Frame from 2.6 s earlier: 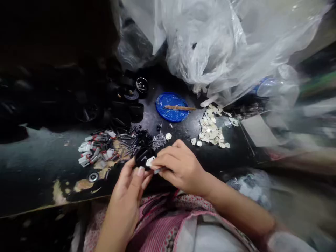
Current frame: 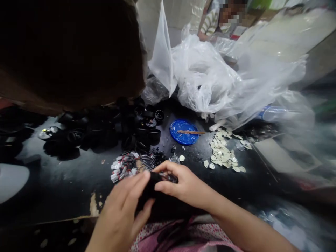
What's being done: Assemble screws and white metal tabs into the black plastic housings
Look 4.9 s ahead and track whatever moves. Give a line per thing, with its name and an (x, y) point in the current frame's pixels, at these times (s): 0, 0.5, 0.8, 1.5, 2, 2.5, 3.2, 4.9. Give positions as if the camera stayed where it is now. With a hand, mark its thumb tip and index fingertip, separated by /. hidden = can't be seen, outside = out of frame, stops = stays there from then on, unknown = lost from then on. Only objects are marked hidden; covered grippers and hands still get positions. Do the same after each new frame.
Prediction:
small black-handled screwdriver: (169, 178) (141, 173) (142, 170) (153, 154) (132, 156) (132, 163) (165, 169) (192, 134)
round black plastic housing: (150, 185) (119, 192) (113, 191) (122, 187) (127, 183) (107, 195) (132, 183) (152, 179)
gray-white insert with red tip: hidden hidden hidden hidden hidden hidden (150, 177) (180, 136)
left hand: (145, 192)/(140, 166) (115, 197)/(114, 185) (113, 192)/(109, 184) (121, 186)/(122, 177) (127, 180)/(123, 169) (109, 192)/(105, 181) (131, 183)/(134, 174) (148, 175)/(146, 169)
right hand: (156, 186)/(154, 177) (136, 178)/(138, 172) (135, 173)/(138, 170) (151, 157)/(148, 157) (136, 154)/(132, 154) (134, 163)/(135, 161) (154, 172)/(156, 169) (182, 134)/(184, 137)

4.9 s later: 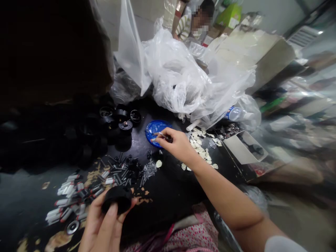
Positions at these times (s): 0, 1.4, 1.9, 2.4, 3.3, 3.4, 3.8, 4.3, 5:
small black-handled screwdriver: (166, 138) (165, 191) (164, 205) (130, 193) (150, 202) (149, 205) (148, 204) (146, 213) (139, 228)
round black plastic housing: (117, 200) (131, 205) (137, 234) (90, 223) (111, 212) (112, 209) (107, 218) (116, 224) (120, 223)
gray-white insert with red tip: (153, 141) (142, 196) hidden hidden hidden hidden hidden hidden hidden
left hand: (110, 198)/(111, 188) (129, 204)/(125, 189) (132, 233)/(133, 218) (92, 219)/(91, 207) (110, 208)/(113, 200) (110, 207)/(113, 202) (104, 214)/(105, 203) (113, 219)/(115, 207) (118, 218)/(114, 208)
right hand: (155, 139)/(158, 141) (144, 204)/(144, 194) (144, 232)/(150, 228) (127, 197)/(131, 194) (136, 207)/(131, 203) (137, 205)/(127, 204) (130, 209)/(130, 208) (126, 220)/(127, 217) (133, 221)/(130, 221)

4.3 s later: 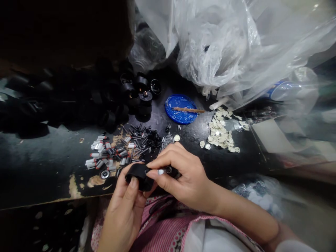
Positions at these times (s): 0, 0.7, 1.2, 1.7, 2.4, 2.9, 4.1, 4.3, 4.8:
small black-handled screwdriver: (169, 172) (161, 182) (159, 172) (178, 153) (175, 159) (176, 165) (212, 143) (192, 152) (179, 171)
round black plastic housing: (140, 176) (142, 177) (134, 174) (135, 171) (145, 162) (155, 160) (162, 162) (164, 162) (153, 157)
white metal tab: (202, 144) (202, 144) (202, 144) (202, 144) (202, 144) (202, 144) (200, 143) (180, 152) (167, 162)
left hand: (137, 172)/(138, 164) (141, 172)/(136, 165) (132, 171)/(129, 160) (133, 174)/(130, 163) (144, 160)/(145, 154) (153, 166)/(147, 155) (157, 165)/(154, 156) (159, 165)/(157, 155) (151, 161)/(151, 155)
right hand: (151, 174)/(151, 172) (155, 176)/(152, 176) (159, 183)/(148, 171) (171, 157)/(169, 157) (163, 161)/(163, 161) (167, 160)/(163, 162) (203, 140)/(203, 143) (186, 152)/(187, 154) (171, 166)/(170, 165)

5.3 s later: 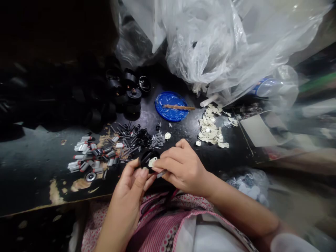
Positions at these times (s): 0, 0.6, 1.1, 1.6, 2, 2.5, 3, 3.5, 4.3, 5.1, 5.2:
small black-handled screwdriver: (162, 174) (170, 176) (218, 104) (210, 125) (196, 150) (190, 161) (189, 157) (191, 157) (135, 122) (145, 158) (149, 164)
round black plastic housing: (149, 161) (148, 169) hidden hidden hidden hidden hidden hidden hidden hidden hidden
round black plastic housing: hidden hidden hidden hidden hidden (145, 75) (125, 94) (121, 129) (96, 162) (115, 171) (117, 176)
white metal tab: (153, 162) (157, 169) hidden hidden hidden hidden hidden hidden hidden hidden hidden
pile of white metal tabs: (211, 127) (211, 127) (209, 126) (202, 135) (209, 135) stops
pile of gray-white inserts with red tips: (90, 155) (90, 155) (97, 152) (103, 149) (105, 142) (112, 147) stops
right hand: (159, 165)/(155, 167) (156, 183)/(153, 182) (213, 106)/(212, 102) (208, 128)/(198, 121) (188, 149)/(179, 149) (181, 158)/(176, 160) (182, 157)/(176, 158) (179, 156)/(173, 156) (133, 122)/(135, 123) (134, 164)/(133, 163) (136, 168)/(133, 166)

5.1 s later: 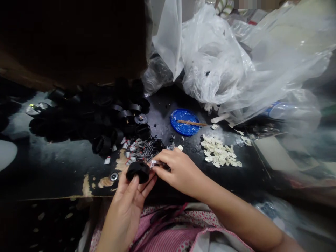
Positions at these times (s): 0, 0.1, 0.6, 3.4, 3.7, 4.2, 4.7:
small black-handled screwdriver: (162, 165) (165, 170) (146, 167) (204, 124) (203, 140) (198, 155) (202, 164)
round black plastic housing: (138, 172) (139, 177) (120, 175) hidden (166, 162) (164, 165) (168, 169)
gray-white insert with red tip: hidden hidden hidden (195, 128) (186, 145) (176, 157) (180, 164)
left hand: (137, 173)/(136, 162) (136, 176)/(135, 166) (120, 173)/(122, 166) unknown
right hand: (153, 169)/(152, 168) (154, 172)/(152, 171) (147, 168)/(150, 165) (197, 127)/(200, 128) (189, 142)/(191, 146) (180, 157)/(183, 157) (183, 168)/(183, 161)

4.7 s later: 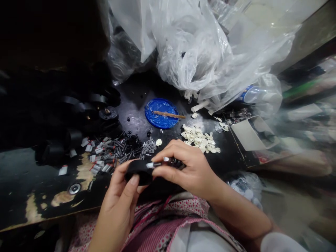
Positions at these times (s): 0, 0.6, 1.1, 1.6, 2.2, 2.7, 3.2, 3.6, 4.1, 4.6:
small black-handled screwdriver: (174, 162) (169, 178) (141, 162) (156, 168) (156, 174) (161, 174) (155, 183) (151, 181) (156, 157) (154, 169)
round black plastic housing: (139, 172) (141, 200) (108, 178) (118, 175) (125, 182) (131, 189) (129, 183) (126, 183) (122, 179) (126, 173)
left hand: (136, 173)/(134, 163) (138, 195)/(140, 186) (107, 176)/(104, 165) (117, 174)/(118, 162) (126, 182)/(124, 170) (129, 183)/(131, 174) (125, 177)/(127, 170) (121, 180)/(122, 167) (118, 179)/(116, 171) (126, 171)/(124, 161)
right hand: (152, 171)/(153, 162) (149, 197)/(150, 195) (133, 164)/(137, 161) (136, 172)/(138, 166) (134, 178)/(133, 173) (137, 190)/(143, 186) (142, 186)/(140, 182) (146, 188)/(137, 181) (151, 161)/(150, 162) (146, 170)/(146, 170)

